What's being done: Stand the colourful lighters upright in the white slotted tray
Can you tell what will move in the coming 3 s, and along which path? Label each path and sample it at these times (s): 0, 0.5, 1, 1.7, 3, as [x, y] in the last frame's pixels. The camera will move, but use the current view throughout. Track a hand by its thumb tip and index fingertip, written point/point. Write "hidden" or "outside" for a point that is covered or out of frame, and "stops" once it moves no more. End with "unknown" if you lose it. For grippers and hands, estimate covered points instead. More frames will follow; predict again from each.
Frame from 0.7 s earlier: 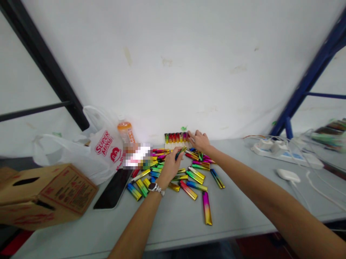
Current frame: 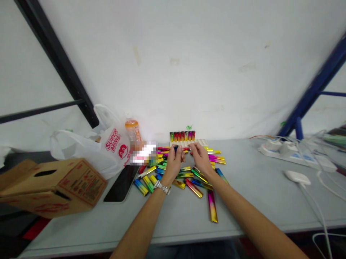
blue and gold lighter: [176, 149] [178, 155] [184, 153] [200, 142] [198, 135]
left hand: [182, 146]/[182, 152] [183, 150]/[183, 159] [184, 148]/[186, 158] [193, 155]/[188, 147] [189, 156]/[192, 154]
right hand: [191, 144]/[188, 148] [189, 149]/[186, 157] [186, 152]/[187, 157] [201, 141]/[202, 138] [198, 137]/[197, 130]

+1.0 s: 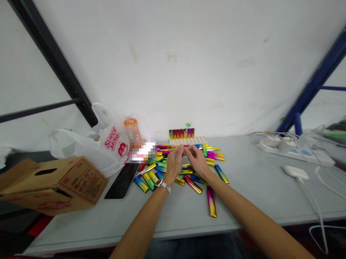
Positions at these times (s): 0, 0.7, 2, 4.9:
blue and gold lighter: [183, 150] [199, 139] [197, 133] [197, 132]
left hand: [183, 146]/[185, 155] [192, 153]/[188, 144] [188, 153]/[191, 151] [191, 147]/[194, 149]
right hand: [185, 149]/[187, 154] [200, 138]/[201, 135] [198, 134]/[196, 127] [195, 149]/[196, 148]

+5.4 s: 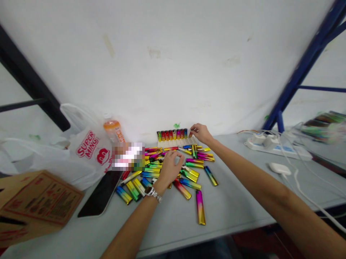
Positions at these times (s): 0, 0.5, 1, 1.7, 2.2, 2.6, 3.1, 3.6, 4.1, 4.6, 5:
dark gold lighter: hidden hidden hidden [179, 147] [167, 157] [166, 157] [166, 157] [176, 156] [196, 133] stops
left hand: [183, 157]/[183, 159] [182, 158]/[182, 160] [179, 158]/[179, 160] [170, 150]/[172, 153] [164, 147]/[173, 159] [164, 150]/[172, 155] [163, 150]/[167, 145] unknown
right hand: [192, 132]/[190, 132] [189, 131]/[187, 129] [188, 140]/[188, 129] [178, 149]/[182, 151] [174, 154]/[174, 154] [175, 155]/[175, 158] [177, 154]/[176, 160] [176, 157]/[177, 155] [197, 132]/[198, 131] [194, 131]/[192, 130] [194, 138]/[196, 128]

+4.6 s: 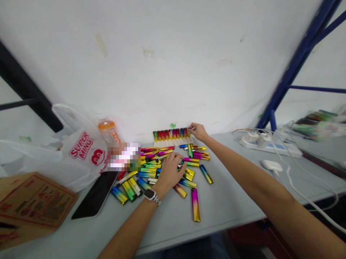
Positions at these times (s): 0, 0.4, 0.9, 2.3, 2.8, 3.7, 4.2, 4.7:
magenta and gold lighter: [196, 205] [196, 205] [189, 191] [185, 190] stops
magenta and gold lighter: hidden hidden hidden [179, 150] [179, 150] [179, 151] [175, 142] [172, 136]
left hand: [185, 164]/[185, 160] [188, 164]/[186, 159] [195, 186]/[191, 168] [170, 151]/[172, 150] [171, 153]/[176, 158] [174, 155]/[176, 161] [174, 157]/[175, 164] [174, 158]/[175, 164]
right hand: [190, 131]/[188, 130] [190, 138]/[192, 128] [188, 160]/[190, 151] [176, 149]/[178, 149] unknown

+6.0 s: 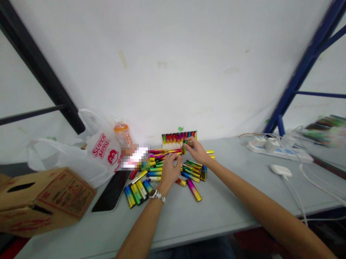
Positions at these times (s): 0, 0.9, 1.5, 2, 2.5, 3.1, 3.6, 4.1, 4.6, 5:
green and gold lighter: [186, 146] [187, 157] [186, 151] [187, 138] [183, 137] stops
blue and gold lighter: hidden hidden hidden hidden [173, 162] [175, 150] [187, 154] [189, 157] [190, 154] [191, 151]
left hand: [180, 157]/[182, 160] [181, 158]/[183, 163] [181, 166]/[180, 164] [177, 166]/[178, 165] [178, 167]/[177, 164] [181, 152]/[176, 152] [187, 163]/[183, 166] [183, 159]/[182, 164] stops
right hand: [184, 145]/[184, 144] [186, 149]/[188, 161] [184, 149]/[185, 152] [185, 138]/[185, 137] [183, 137]/[182, 136] [185, 143]/[184, 145] [186, 149]/[185, 154] [187, 149]/[190, 153] unknown

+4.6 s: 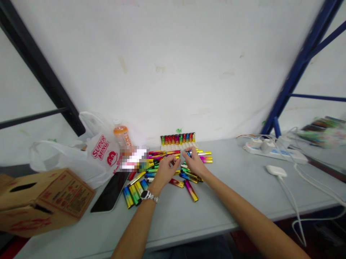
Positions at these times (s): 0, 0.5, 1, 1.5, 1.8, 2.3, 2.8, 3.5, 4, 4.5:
blue and gold lighter: [187, 155] [188, 152] [188, 153] [188, 154] [189, 149] [186, 139] stops
green and gold lighter: hidden hidden hidden hidden hidden [173, 171] [176, 166] [175, 157] [182, 158] [192, 155]
left hand: [180, 160]/[179, 165] [181, 160]/[178, 166] [181, 160]/[179, 165] [181, 161]/[179, 166] [180, 167]/[180, 169] [176, 174]/[177, 172] [173, 169]/[179, 165] [181, 157]/[179, 158] [185, 160]/[183, 157] [179, 158]/[180, 156]

